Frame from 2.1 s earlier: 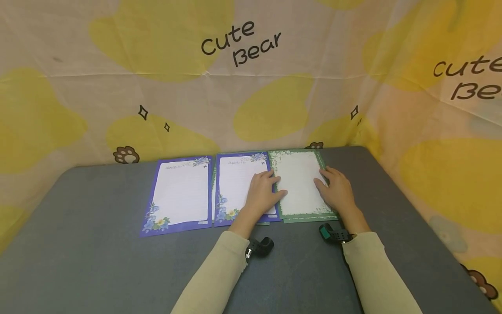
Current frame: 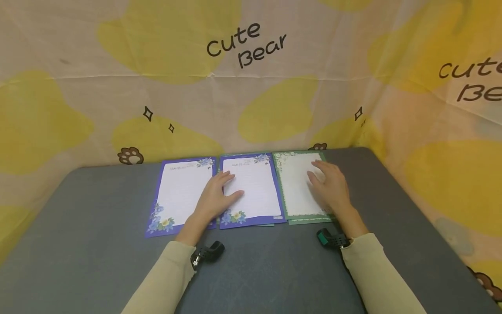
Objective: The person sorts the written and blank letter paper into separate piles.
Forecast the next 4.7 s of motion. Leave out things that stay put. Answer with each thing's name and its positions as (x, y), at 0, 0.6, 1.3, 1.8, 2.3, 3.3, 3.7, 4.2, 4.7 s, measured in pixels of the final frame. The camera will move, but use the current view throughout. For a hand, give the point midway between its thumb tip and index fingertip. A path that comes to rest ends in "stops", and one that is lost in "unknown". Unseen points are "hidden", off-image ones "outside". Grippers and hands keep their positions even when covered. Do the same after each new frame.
left hand: (235, 184) (237, 187) (238, 188) (238, 187) (237, 186) (237, 185) (237, 185) (231, 176) (224, 171)
right hand: (308, 168) (269, 187) (266, 192) (266, 192) (267, 190) (272, 180) (271, 180) (275, 176) (277, 173)

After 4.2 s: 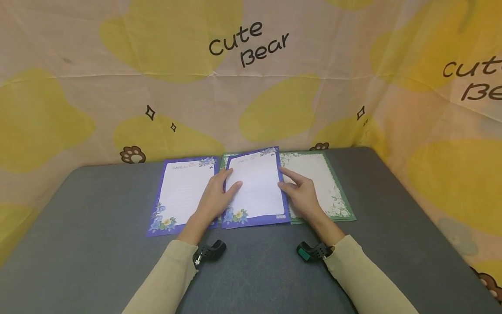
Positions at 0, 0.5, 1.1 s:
purple-bordered floral letter sheet: (255, 187) (255, 182) (255, 175)

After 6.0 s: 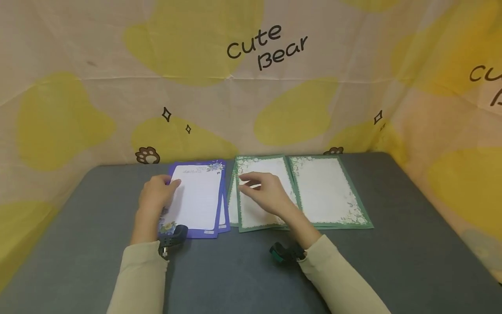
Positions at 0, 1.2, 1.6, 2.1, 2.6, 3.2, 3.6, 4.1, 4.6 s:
green-bordered blank letter sheet: (265, 192) (265, 192) (265, 192) (268, 192) (269, 191) (271, 193) (275, 194) (278, 192) (283, 185)
left hand: (170, 179) (248, 189) (249, 192) (249, 194) (249, 194) (249, 195) (252, 193) (251, 182) (250, 176)
right hand: (236, 184) (282, 192) (280, 199) (280, 201) (283, 193) (288, 184) (290, 181) (288, 176) (298, 167)

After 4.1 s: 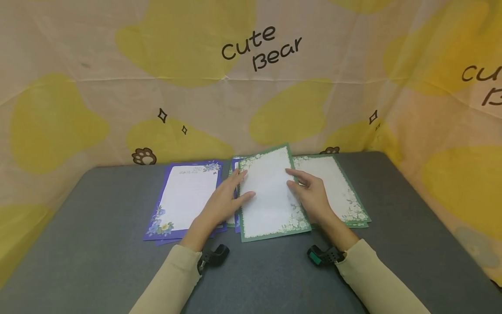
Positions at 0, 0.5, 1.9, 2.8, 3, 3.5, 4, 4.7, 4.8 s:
green-bordered blank letter sheet: (271, 192) (276, 184) (319, 162) (328, 167) (330, 172) (329, 179) (327, 184) (324, 189) (324, 189)
left hand: (247, 182) (246, 176) (295, 156) (300, 167) (303, 173) (303, 181) (302, 186) stops
right hand: (284, 176) (293, 167) (341, 148) (352, 151) (353, 154) (350, 163) (347, 169) (342, 175) (342, 176)

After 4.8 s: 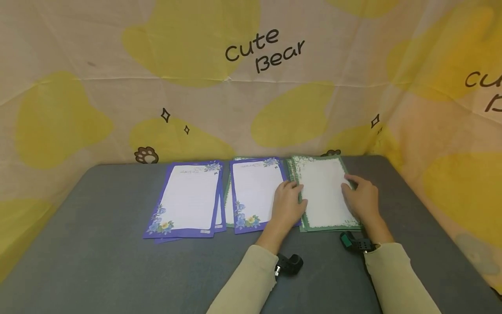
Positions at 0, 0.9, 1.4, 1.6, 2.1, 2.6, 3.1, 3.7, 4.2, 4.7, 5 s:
left hand: (302, 193) (302, 191) (280, 186) (256, 182) (236, 187) (237, 187) (241, 189) (245, 192) (245, 194) (246, 193) (241, 183)
right hand: (343, 180) (335, 186) (333, 186) (333, 186) (333, 187) (325, 180) (270, 196) (272, 196) (285, 181) (284, 181) (288, 177)

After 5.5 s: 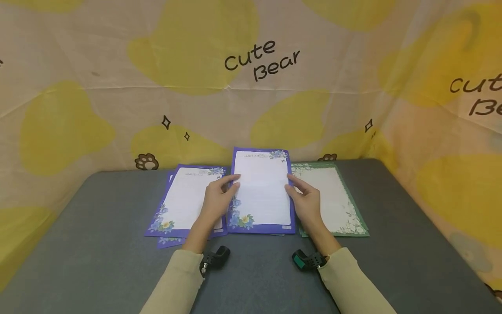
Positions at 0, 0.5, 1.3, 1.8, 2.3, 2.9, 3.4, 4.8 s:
purple-bordered floral letter sheet: (261, 190) (258, 186) (220, 174) (196, 178) (196, 191) (193, 198) stops
left hand: (237, 180) (230, 179) (190, 163) (167, 167) (168, 179) (167, 191) (164, 190) (228, 188)
right hand: (284, 180) (282, 178) (245, 167) (219, 175) (217, 185) (213, 191) (210, 191) (265, 195)

